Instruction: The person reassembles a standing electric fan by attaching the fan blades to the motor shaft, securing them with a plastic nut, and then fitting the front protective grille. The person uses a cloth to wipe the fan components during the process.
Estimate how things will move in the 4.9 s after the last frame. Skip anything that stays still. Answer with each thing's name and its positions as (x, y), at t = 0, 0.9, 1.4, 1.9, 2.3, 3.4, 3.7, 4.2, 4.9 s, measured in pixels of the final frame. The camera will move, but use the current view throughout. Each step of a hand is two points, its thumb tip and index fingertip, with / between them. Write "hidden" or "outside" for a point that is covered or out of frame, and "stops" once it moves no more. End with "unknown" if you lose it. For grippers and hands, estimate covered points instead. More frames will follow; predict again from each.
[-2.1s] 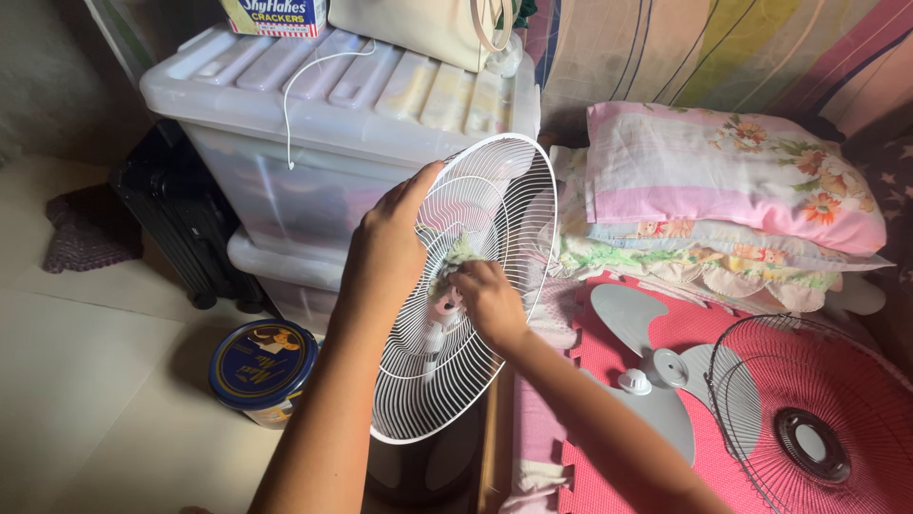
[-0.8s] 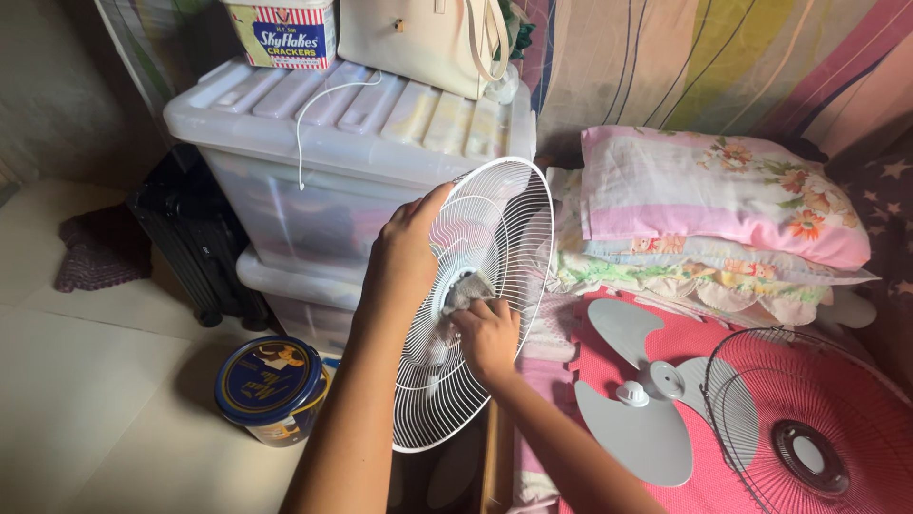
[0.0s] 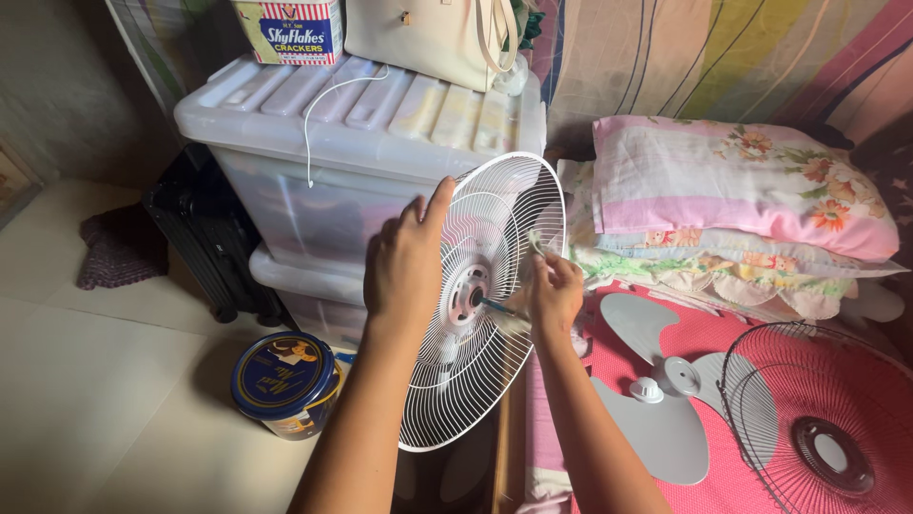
pale wiping cloth: (522, 293) (482, 324) (488, 300) (496, 240) (473, 262) (477, 322) (474, 318) (473, 325) (466, 297)
standing fan with white rear grille: (471, 296) (455, 293) (458, 288) (457, 288) (453, 287) (454, 285) (453, 285) (456, 285) (444, 273)
left hand: (423, 237)/(441, 184) (450, 347)/(440, 275) (450, 321)/(443, 265) (448, 323)/(442, 267) (440, 312)/(441, 265) (444, 312)/(444, 265) (448, 318)/(446, 266) (449, 317)/(447, 265) (445, 311)/(441, 251)
right hand: (533, 259)/(533, 257) (474, 279)/(476, 269) (493, 261)/(488, 257) (507, 219)/(495, 213) (470, 283)/(459, 273) (473, 282)/(473, 276) (472, 283)/(467, 273) (475, 282)/(474, 277) (461, 271)/(459, 250)

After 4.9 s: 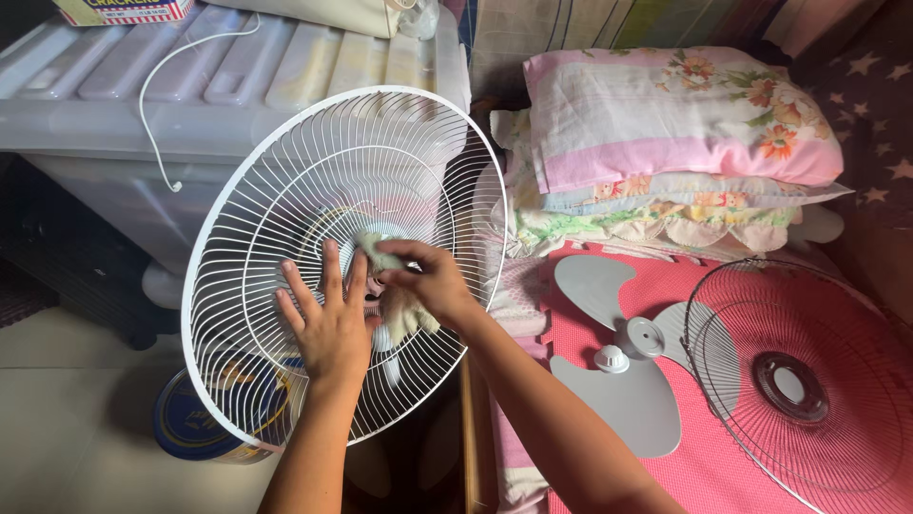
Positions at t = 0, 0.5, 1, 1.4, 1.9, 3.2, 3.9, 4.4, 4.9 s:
pale wiping cloth: (401, 303) (397, 304) (406, 313) (418, 315) (429, 317) (414, 310) (415, 304) (411, 309) (417, 304)
right hand: (389, 273)/(383, 248) (397, 267)/(395, 257) (395, 259)/(395, 254) (391, 262)/(391, 254) (410, 266)/(406, 258) (392, 243)/(397, 242) (374, 243)/(374, 236) (372, 265)/(370, 242) (391, 257)/(403, 240)

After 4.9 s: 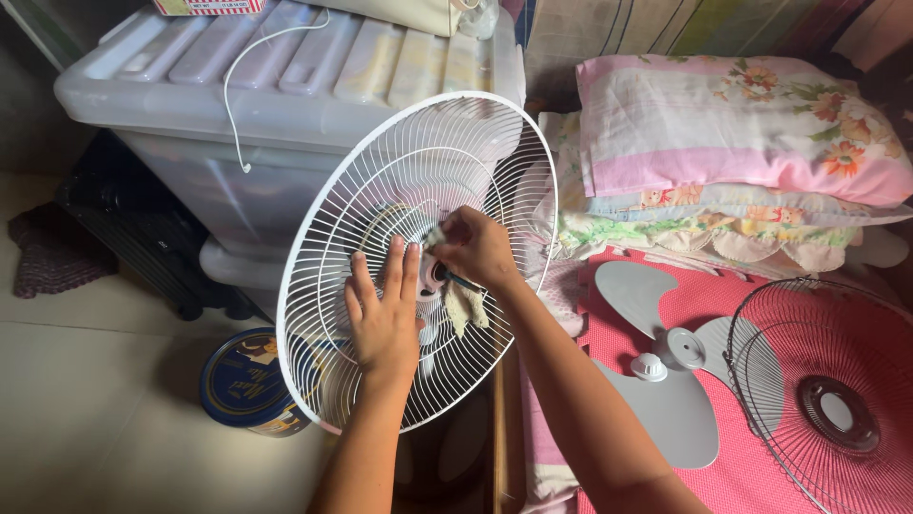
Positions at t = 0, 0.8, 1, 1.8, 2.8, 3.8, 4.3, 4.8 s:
pale wiping cloth: (461, 297) (460, 307) (461, 310) (427, 318) (414, 325) (414, 338) (402, 353) (402, 357)
left hand: (420, 317)/(412, 247) (415, 327)/(406, 243) (416, 324)/(407, 242) (394, 315)/(405, 249) (380, 324)/(409, 257) (382, 323)/(409, 258) (365, 328)/(397, 260) (366, 325)/(397, 263)
right hand: (439, 249)/(452, 233) (456, 284)/(454, 275) (463, 262)/(465, 255) (434, 299)/(435, 298) (416, 316)/(424, 305) (417, 336)/(420, 291) (408, 345)/(412, 300) (410, 336)/(413, 299)

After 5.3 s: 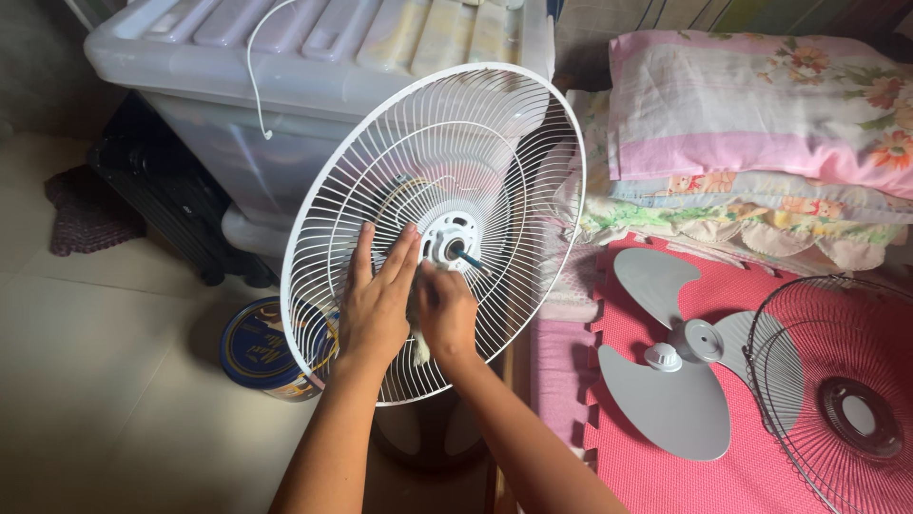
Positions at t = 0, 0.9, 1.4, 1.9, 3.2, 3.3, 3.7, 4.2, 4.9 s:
pale wiping cloth: (418, 321) (415, 318) (416, 320) (413, 337) (436, 287) (438, 310) (442, 307) (479, 273) (450, 282)
left hand: (380, 301)/(416, 236) (394, 292)/(418, 230) (386, 294)/(414, 230) (387, 290)/(416, 229) (391, 294)/(413, 223) (393, 295)/(412, 221) (399, 301)/(412, 221) stops
right hand: (424, 283)/(425, 261) (425, 260)/(424, 244) (422, 259)/(421, 241) (415, 281)/(429, 238) (430, 276)/(442, 264) (439, 266)/(445, 258) (448, 254)/(451, 251) (482, 221)/(485, 217) (468, 258)/(475, 246)

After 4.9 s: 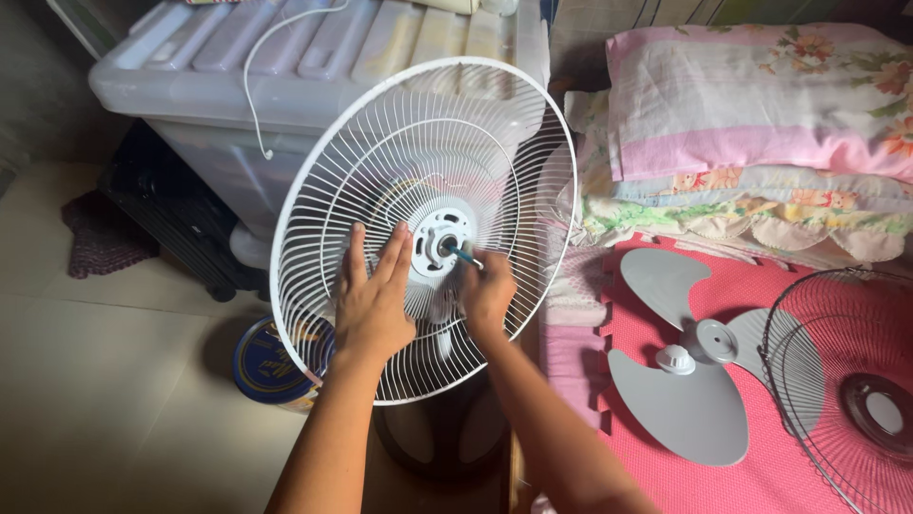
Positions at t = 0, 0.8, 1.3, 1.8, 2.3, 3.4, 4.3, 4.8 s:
pale wiping cloth: (451, 290) (446, 305) (453, 306) (460, 297) (450, 292) (462, 317) (483, 354) (468, 303)
standing fan with white rear grille: (444, 241) (443, 245) (446, 242) (450, 254) stops
left hand: (400, 317)/(406, 234) (408, 319)/(408, 233) (412, 320)/(410, 233) (421, 332)/(415, 243) (425, 337)/(414, 246) (416, 340)/(418, 255) (427, 327)/(415, 250) (423, 330)/(415, 251)
right hand: (468, 264)/(475, 253) (457, 267)/(460, 275) (467, 252)/(471, 249) (468, 265)/(473, 250) (461, 264)/(460, 258) (460, 279)/(460, 266) (482, 287)/(472, 288) (466, 290)/(457, 275)

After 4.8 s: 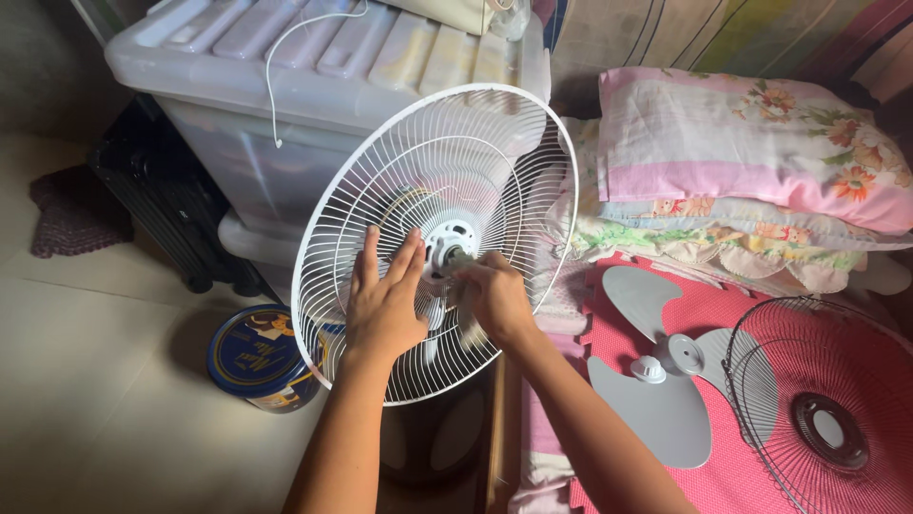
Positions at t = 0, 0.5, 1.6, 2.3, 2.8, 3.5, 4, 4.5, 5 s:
pale wiping cloth: (465, 297) (501, 254) (455, 198) (493, 199) (487, 234) (517, 236) (456, 192) (462, 186) (465, 196)
left hand: (422, 319)/(421, 244) (414, 312)/(416, 239) (421, 314)/(418, 231) (426, 318)/(417, 230) (430, 322)/(418, 231) (426, 321)/(414, 231) (428, 323)/(412, 234) (418, 307)/(429, 237) (433, 225)/(458, 160)
right hand: (464, 285)/(457, 271) (507, 248)/(506, 201) (460, 206)/(452, 188) (507, 180)/(514, 156) (496, 220)/(494, 200) (531, 215)/(529, 204) (469, 202)/(462, 189) (461, 186)/(456, 166) (454, 197)/(448, 180)

